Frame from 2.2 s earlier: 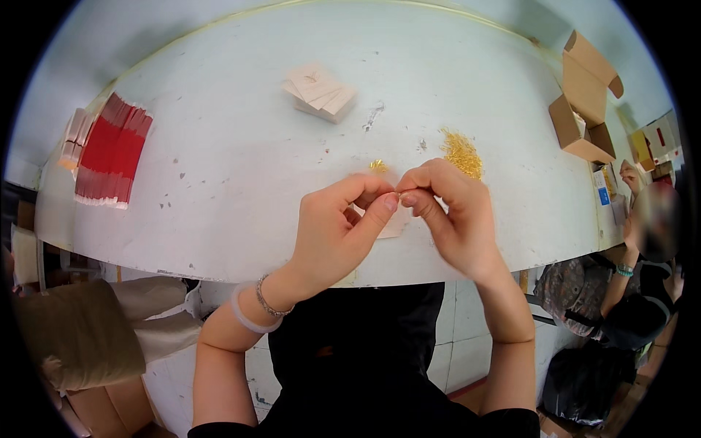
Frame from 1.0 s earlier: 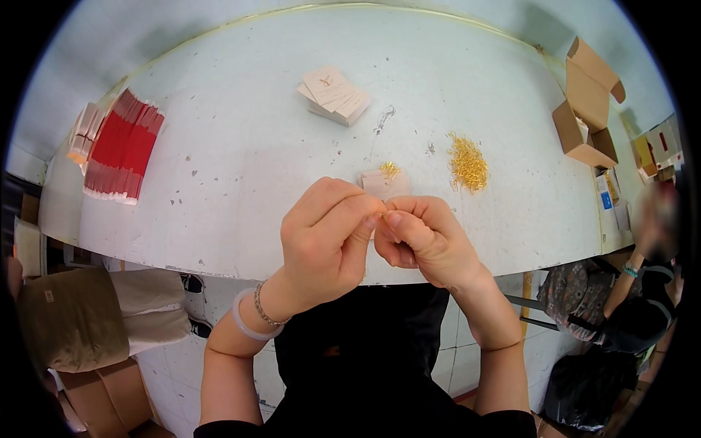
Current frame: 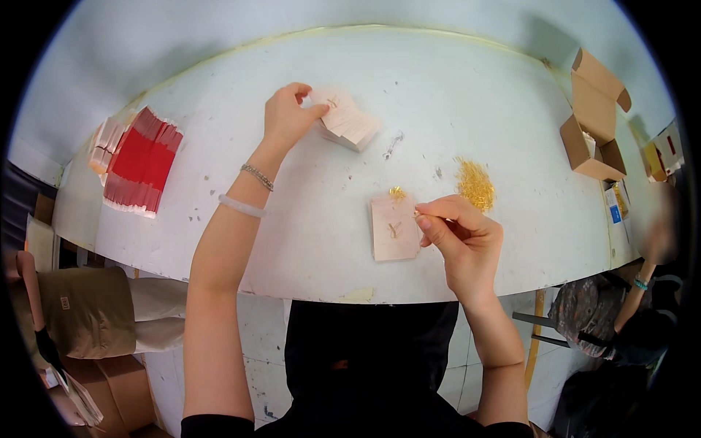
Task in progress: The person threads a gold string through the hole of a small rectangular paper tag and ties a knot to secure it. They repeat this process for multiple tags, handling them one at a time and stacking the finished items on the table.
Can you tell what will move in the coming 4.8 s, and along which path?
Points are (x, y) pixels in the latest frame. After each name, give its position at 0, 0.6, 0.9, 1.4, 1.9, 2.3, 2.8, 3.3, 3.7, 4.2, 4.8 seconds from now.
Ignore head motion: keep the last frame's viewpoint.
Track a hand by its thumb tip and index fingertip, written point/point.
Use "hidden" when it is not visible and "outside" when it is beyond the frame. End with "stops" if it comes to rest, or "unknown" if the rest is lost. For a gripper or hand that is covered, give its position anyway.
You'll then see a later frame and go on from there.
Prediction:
small gold safety pin: (416, 212) (411, 196) (418, 175) (410, 172) (409, 189) (401, 196) (394, 194) (398, 193) (398, 193) (398, 193) hidden
cream paper tag with gold logo: (334, 105) (329, 96) (346, 102) (400, 193) (380, 198) (399, 235) stops
left hand: (322, 106)/(306, 91) (302, 85)/(302, 87) (325, 111)/(324, 108) (376, 197)/(379, 190) (365, 226)/(382, 208) (377, 222)/(380, 210) (375, 216)/(374, 207) (370, 206)/(362, 189) (352, 167)/(347, 156) (385, 187)/(382, 176) (410, 199)/(410, 189)
right hand: (420, 221)/(417, 212) (415, 205)/(415, 197) (420, 182)/(417, 176) (413, 179)/(413, 172) (420, 183)/(420, 185) (412, 191)/(413, 192) (403, 192)/(403, 190) (454, 166)/(453, 160) (465, 194)/(469, 193) (477, 178)/(477, 172) (468, 171)/(470, 174)

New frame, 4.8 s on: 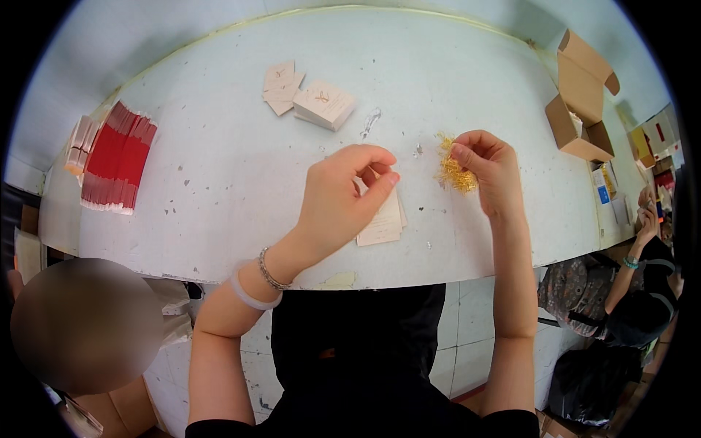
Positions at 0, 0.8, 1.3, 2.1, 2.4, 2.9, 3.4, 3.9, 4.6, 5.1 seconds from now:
small gold safety pin: (451, 147) (378, 201) (378, 196) (405, 187) (407, 176) (406, 163) (404, 139) (402, 146) (400, 143) (401, 153)
cream paper tag with gold logo: (324, 100) (324, 100) (324, 100) (324, 100) (325, 98) (306, 87) (387, 150) (395, 153) (386, 129) (393, 195)
left hand: (391, 177)/(389, 166) (366, 193)/(372, 206) (368, 188)/(373, 203) (314, 98)/(304, 99) (311, 96)/(292, 92) (288, 78)/(277, 75) (369, 152)/(361, 148) (374, 160)/(373, 156) (370, 171)/(387, 156) (372, 179)/(370, 159)
right hand: (451, 147)/(453, 150) (388, 207)/(389, 194) (389, 201)/(392, 190) (408, 195)/(411, 188) (415, 182)/(411, 174) (411, 168)/(407, 160) (407, 150)/(408, 142) (406, 157)/(408, 144) (417, 153)/(407, 143) (413, 147)/(411, 144)

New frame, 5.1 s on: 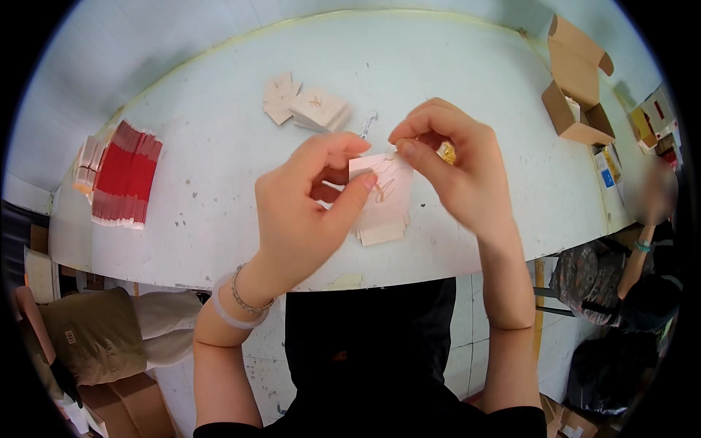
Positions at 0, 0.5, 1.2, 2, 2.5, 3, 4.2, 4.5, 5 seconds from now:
small gold safety pin: (392, 151) (377, 172) (373, 173) (375, 173) hidden hidden hidden hidden hidden
cream paper tag with gold logo: (380, 191) (378, 207) (380, 203) (380, 210) stops
small gold safety pin: hidden hidden hidden hidden (422, 176) (397, 192) (394, 187) (393, 186) (400, 178)
left hand: (366, 179)/(363, 160) (366, 195)/(361, 186) (362, 192)/(360, 181) (350, 182)/(351, 172) (385, 183)/(385, 182) (385, 185)/(383, 192) (382, 177)/(389, 191) (381, 175)/(386, 194) (355, 149)/(352, 157)
right hand: (404, 145)/(402, 142) (386, 170)/(386, 170) (385, 172)/(384, 170) (445, 172)/(444, 168) (433, 176)/(433, 173) (407, 189)/(407, 189) (407, 197)/(400, 176) (407, 197)/(399, 173) (411, 185)/(411, 175)

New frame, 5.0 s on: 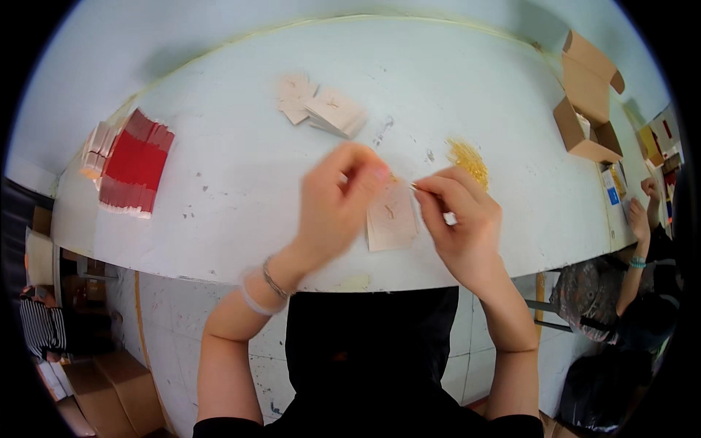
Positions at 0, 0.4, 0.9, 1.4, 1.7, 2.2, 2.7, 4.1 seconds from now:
small gold safety pin: (413, 185) (424, 178) (420, 166) (395, 160) (403, 159) (397, 175) (399, 169) (385, 179)
cream paper tag with gold logo: (292, 88) (288, 89) (267, 80) (387, 163) (394, 161) (386, 165) (387, 157) (388, 215)
left hand: (370, 154)/(366, 161) (289, 92)/(271, 76) (247, 81)/(236, 73) (357, 174)/(358, 173) (369, 188)/(378, 183) (373, 192)/(381, 189) (382, 178)/(384, 183) (372, 191)/(370, 190)
right hand: (423, 193)/(424, 183) (429, 183)/(427, 183) (426, 173)/(421, 170) (400, 171)/(401, 170) (406, 168)/(406, 162) (407, 162)/(400, 164) (405, 161)/(400, 153) (394, 172)/(398, 173)

